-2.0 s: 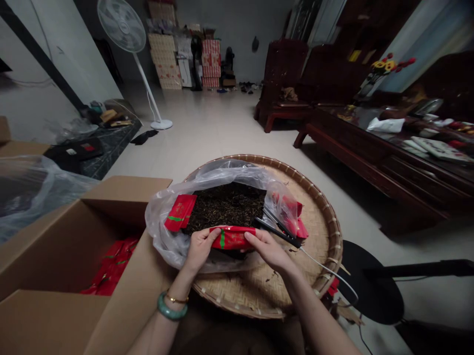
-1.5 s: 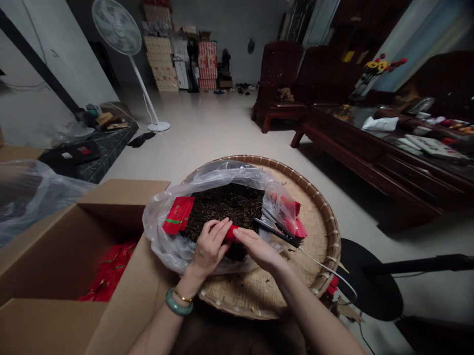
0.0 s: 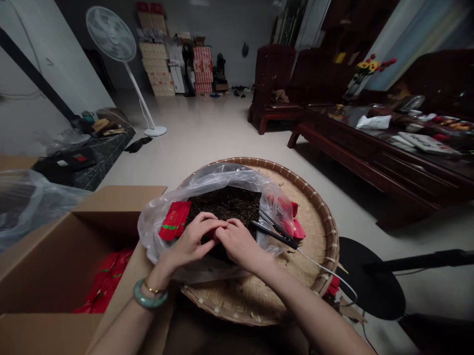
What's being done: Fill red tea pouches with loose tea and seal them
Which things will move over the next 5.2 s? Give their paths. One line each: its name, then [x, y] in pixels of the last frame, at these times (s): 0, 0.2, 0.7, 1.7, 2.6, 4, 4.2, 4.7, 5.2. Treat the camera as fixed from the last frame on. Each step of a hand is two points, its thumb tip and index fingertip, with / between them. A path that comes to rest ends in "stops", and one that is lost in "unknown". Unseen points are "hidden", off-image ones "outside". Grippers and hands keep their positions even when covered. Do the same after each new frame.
red tea pouch with green stripe: [218, 235] [218, 232] [214, 230] [201, 221] [199, 219] [217, 226] [219, 226] [221, 225] [222, 223]
left hand: [215, 237]/[227, 224] [216, 234]/[224, 229] [209, 229]/[213, 227] [198, 218]/[202, 219] [194, 216]/[197, 218] [219, 222]/[222, 223] stops
right hand: [221, 237]/[216, 238] [217, 238]/[217, 240] [220, 226]/[211, 223] [220, 238]/[210, 222] [224, 225]/[221, 219] [235, 217]/[221, 203] [229, 216]/[221, 203] [226, 214]/[219, 208] [235, 210]/[221, 202]

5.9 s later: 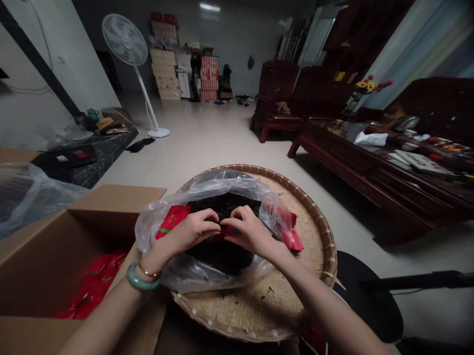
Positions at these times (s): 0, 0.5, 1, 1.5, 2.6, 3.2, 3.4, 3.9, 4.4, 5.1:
red tea pouch with green stripe: [224, 232] [224, 233] [216, 232] [227, 231] [228, 245] [230, 247] [228, 250] [228, 254] [225, 263] [226, 267]
left hand: [218, 231]/[221, 233] [218, 233]/[220, 236] [221, 246]/[222, 224] [231, 250]/[229, 243] [230, 232]/[228, 230] [225, 244]/[228, 238] [222, 244]/[223, 238] [224, 253]/[225, 252] [222, 245]/[225, 227] [226, 243]/[223, 231]
right hand: [228, 236]/[222, 222] [225, 229]/[223, 223] [232, 232]/[229, 234] [229, 233]/[232, 228] [234, 233]/[240, 234] [239, 242]/[238, 246] [238, 245]/[237, 248] [237, 251]/[239, 256] [236, 251]/[240, 252] [233, 245]/[234, 246]

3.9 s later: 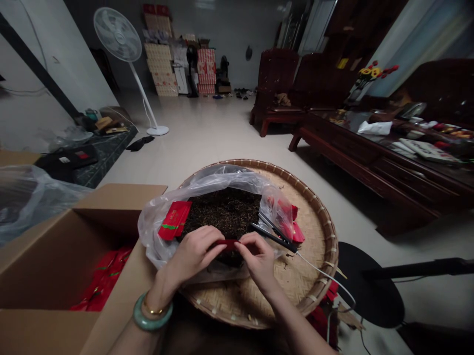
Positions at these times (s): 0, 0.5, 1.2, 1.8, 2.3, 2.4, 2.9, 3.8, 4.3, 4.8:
red tea pouch with green stripe: [229, 247] [226, 255] [227, 259] [228, 259] [232, 260] [233, 264] [228, 257] [229, 260] [228, 250] [230, 249]
black corded heat sealer: [277, 235] [277, 235] [277, 235] [277, 235] [277, 235] [277, 235] [275, 233] [251, 238] [252, 231] [259, 231]
left hand: [224, 245]/[226, 244] [222, 238]/[225, 220] [226, 236]/[224, 224] [239, 249]/[235, 250] [245, 255]/[240, 256] [247, 259]/[243, 257] [243, 251]/[240, 248] [244, 253]/[241, 249] [241, 254]/[239, 243] [241, 253]/[239, 245]
right hand: [237, 243]/[239, 248] [236, 243]/[241, 244] [233, 238]/[235, 239] [233, 241]/[234, 242] [230, 242]/[231, 237] [228, 243]/[230, 244] [253, 227]/[254, 219] [240, 240]/[229, 235] [240, 230]/[232, 226] [246, 229]/[240, 222]

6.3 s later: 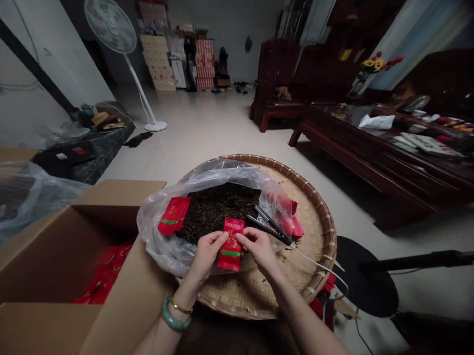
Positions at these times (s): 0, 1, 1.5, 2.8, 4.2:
red tea pouch with green stripe: hidden hidden hidden [173, 210] [230, 238]
left hand: [231, 235]/[233, 239] [241, 247]/[240, 243] [237, 243]/[238, 243] [183, 221]/[171, 211] [229, 238]/[228, 230]
right hand: [235, 234]/[237, 239] [238, 227]/[238, 228] [241, 233]/[240, 238] [264, 217]/[255, 219] [239, 229]/[235, 216]

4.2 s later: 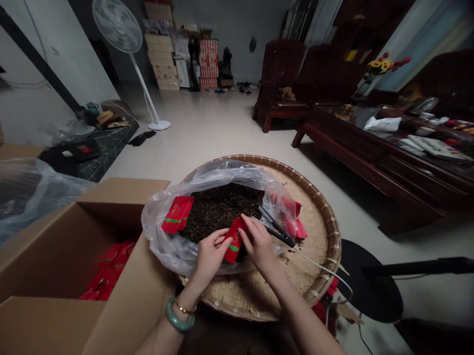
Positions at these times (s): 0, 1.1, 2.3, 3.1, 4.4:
red tea pouch with green stripe: [235, 239] [237, 238] [231, 239] [210, 233] [211, 232]
left hand: [233, 238]/[232, 230] [231, 237]/[230, 234] [226, 240]/[222, 220] [211, 239]/[208, 224] [213, 236]/[209, 222]
right hand: [243, 230]/[239, 216] [251, 229]/[245, 228] [242, 233]/[228, 239] [236, 236]/[226, 216] [244, 208]/[239, 207]

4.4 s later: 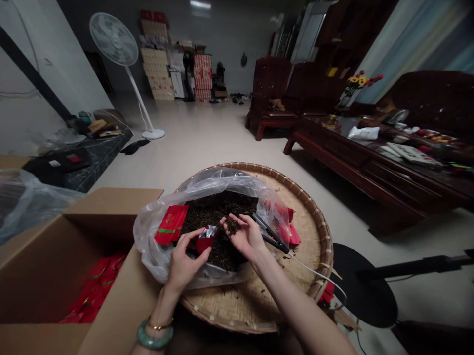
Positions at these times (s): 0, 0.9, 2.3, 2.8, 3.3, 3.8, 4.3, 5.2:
red tea pouch with green stripe: [205, 242] [215, 239] [225, 237] [223, 240] [219, 240] [221, 240] [221, 241] [224, 237]
left hand: [207, 246]/[204, 232] [219, 245]/[212, 229] [226, 245]/[221, 228] [223, 244]/[218, 227] [225, 247]/[220, 226] [227, 243]/[221, 229] [229, 243]/[224, 233] [227, 254]/[224, 234]
right hand: [238, 216]/[233, 215] [242, 223]/[239, 216] [246, 213]/[225, 213] [247, 212]/[238, 209] [228, 241]/[219, 233] [237, 228]/[231, 223] [226, 228]/[221, 229] [231, 233]/[233, 238]

